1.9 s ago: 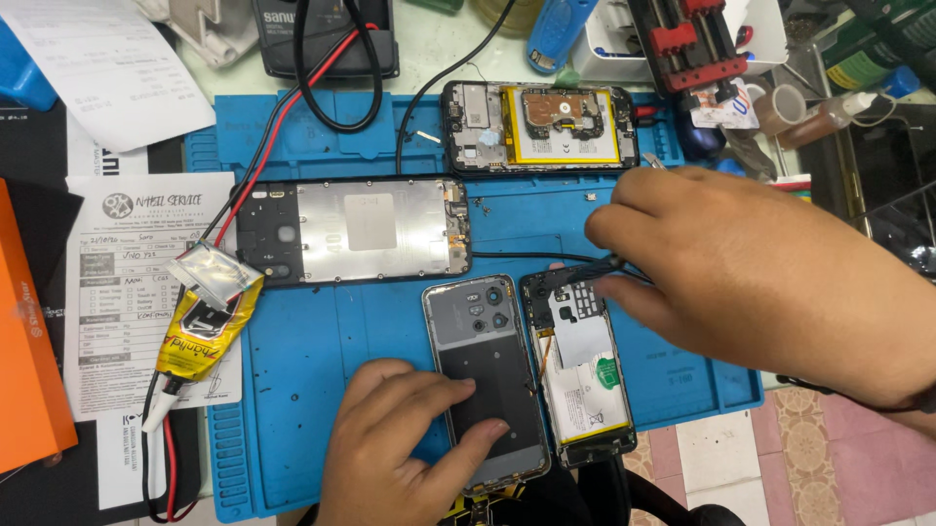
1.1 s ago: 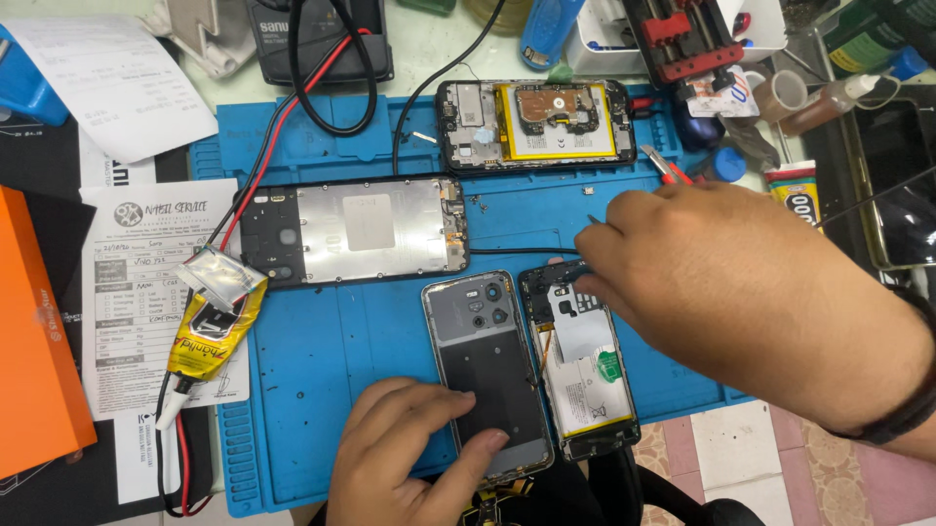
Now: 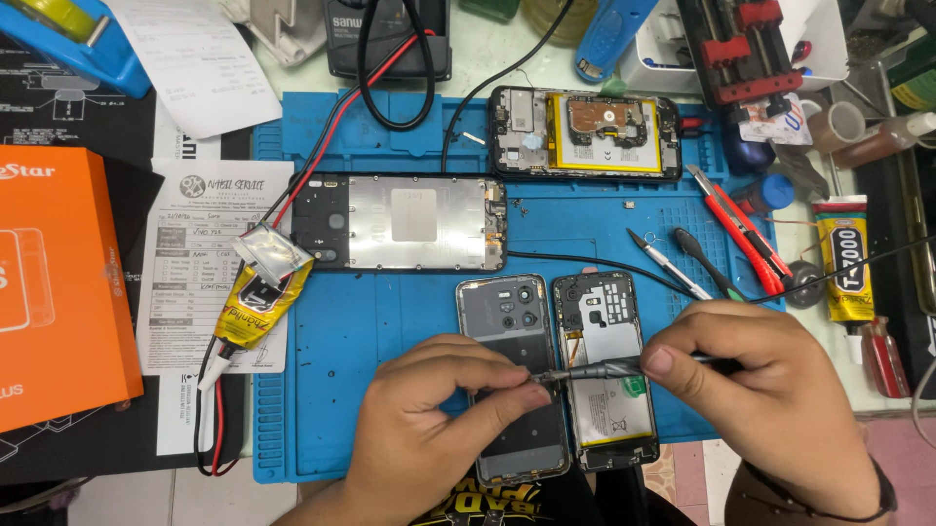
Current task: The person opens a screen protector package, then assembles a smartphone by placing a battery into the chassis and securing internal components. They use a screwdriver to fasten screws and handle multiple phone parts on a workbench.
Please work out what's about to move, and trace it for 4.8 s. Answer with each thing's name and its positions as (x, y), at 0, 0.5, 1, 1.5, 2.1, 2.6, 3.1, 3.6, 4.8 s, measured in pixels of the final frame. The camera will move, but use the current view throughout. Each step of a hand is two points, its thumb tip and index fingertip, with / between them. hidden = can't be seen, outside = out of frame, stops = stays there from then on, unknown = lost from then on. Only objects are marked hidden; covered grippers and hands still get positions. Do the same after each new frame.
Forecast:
gray precision screwdriver: (632, 367) (615, 408) (627, 425) (633, 371) (618, 392) (653, 376) (629, 296) (620, 293) hidden
left hand: (535, 403)/(522, 379) (526, 458)/(507, 436) (539, 481)/(523, 444) (522, 414)/(514, 378) (522, 419)/(513, 405) (532, 425)/(500, 342) (510, 401)/(479, 339) (497, 463)/(463, 392) (530, 407)/(495, 326)
right hand: (650, 363)/(657, 368) (626, 408)/(622, 398) (640, 433)/(642, 406) (649, 378)/(653, 363) (637, 397)/(642, 382) (677, 389)/(685, 367) (646, 312)/(662, 288) (646, 320)/(650, 291) (609, 304)/(640, 282)

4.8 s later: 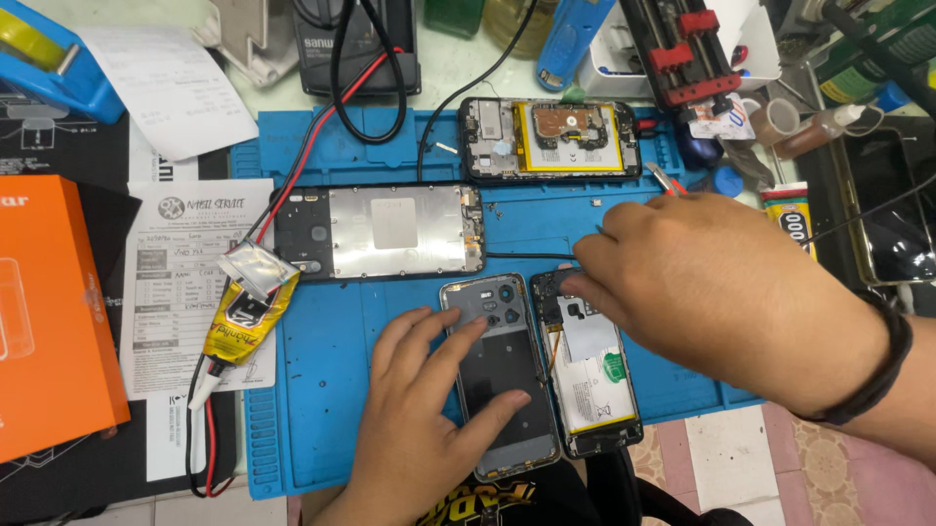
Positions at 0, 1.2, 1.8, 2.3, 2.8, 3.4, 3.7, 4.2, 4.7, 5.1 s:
gray precision screwdriver: hidden hidden (638, 344) (629, 364) (625, 393) (621, 398) (662, 282) (614, 262) (591, 256) (580, 261)
left hand: (518, 401)/(479, 326) (508, 403)/(468, 337) (532, 372)/(520, 351) (517, 385)/(517, 366) (524, 421)/(519, 404) (533, 434)/(524, 393) (495, 389)/(433, 300) (504, 395)/(435, 304) (507, 392)/(441, 306) (498, 392)/(434, 309)
right hand: (584, 296)/(611, 274) (570, 312)/(590, 279) (637, 367)/(648, 330) (635, 385)/(648, 352) (629, 409)/(635, 381) (637, 397)/(638, 387) (670, 305)/(675, 273) (614, 285)/(616, 253) (583, 272)/(581, 232) (579, 278)/(608, 247)

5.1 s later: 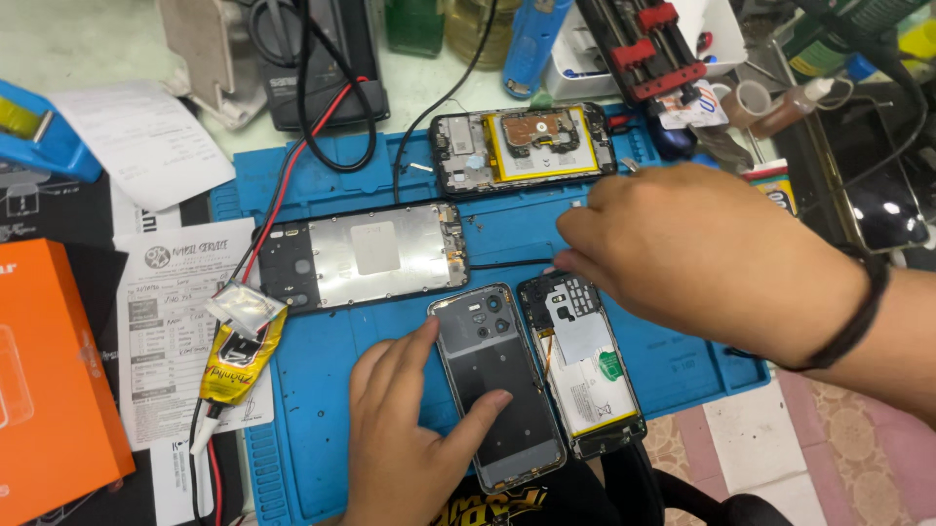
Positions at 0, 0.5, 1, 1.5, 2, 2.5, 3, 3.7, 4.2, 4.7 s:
gray precision screwdriver: (564, 264) (552, 270) (576, 300) (601, 330) (595, 363) (594, 382) (590, 402) (619, 373) (585, 266) (563, 271)
left hand: (499, 401)/(428, 324) (488, 400)/(423, 327) (490, 398)/(430, 330) (494, 387)/(471, 356) (507, 399)/(500, 374) (498, 410)/(491, 384) (491, 439)/(487, 427) (514, 446)/(471, 361) (493, 395)/(427, 316) (497, 395)/(434, 322)
right hand: (565, 281)/(591, 246) (568, 279)/(580, 254) (567, 284)/(575, 260) (609, 353)/(620, 316) (603, 388)/(614, 361) (603, 406)/(615, 375) (600, 425)/(605, 394) (632, 386)/(635, 355) (586, 282)/(593, 261) (573, 282)/(577, 258)

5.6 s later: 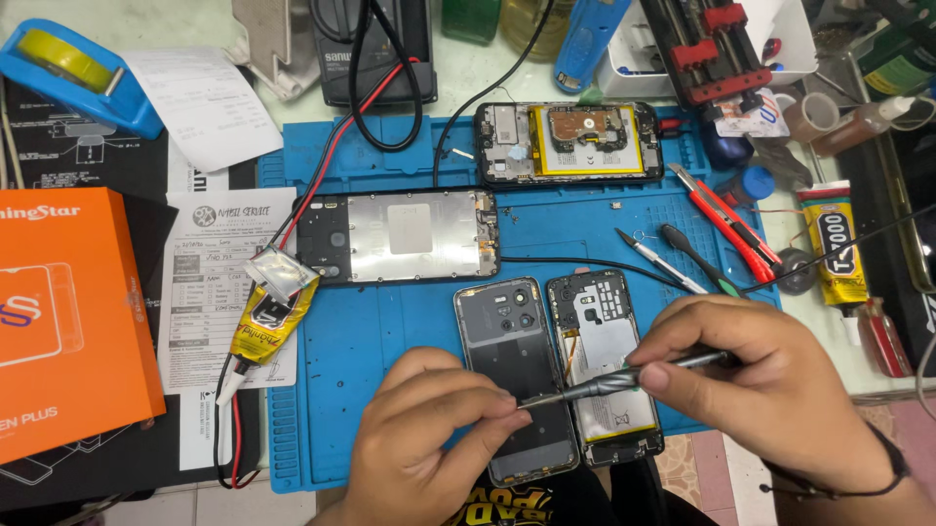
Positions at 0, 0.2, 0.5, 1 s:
gray precision screwdriver: (629, 378) (608, 396) (598, 416) (700, 283)
left hand: (521, 425)/(506, 405) (510, 439)/(494, 416) (517, 464)/(502, 433) (520, 420)/(428, 306)
right hand: (650, 381)/(648, 368) (632, 403)/(629, 383) (624, 416)/(611, 399) (712, 312)/(724, 271)

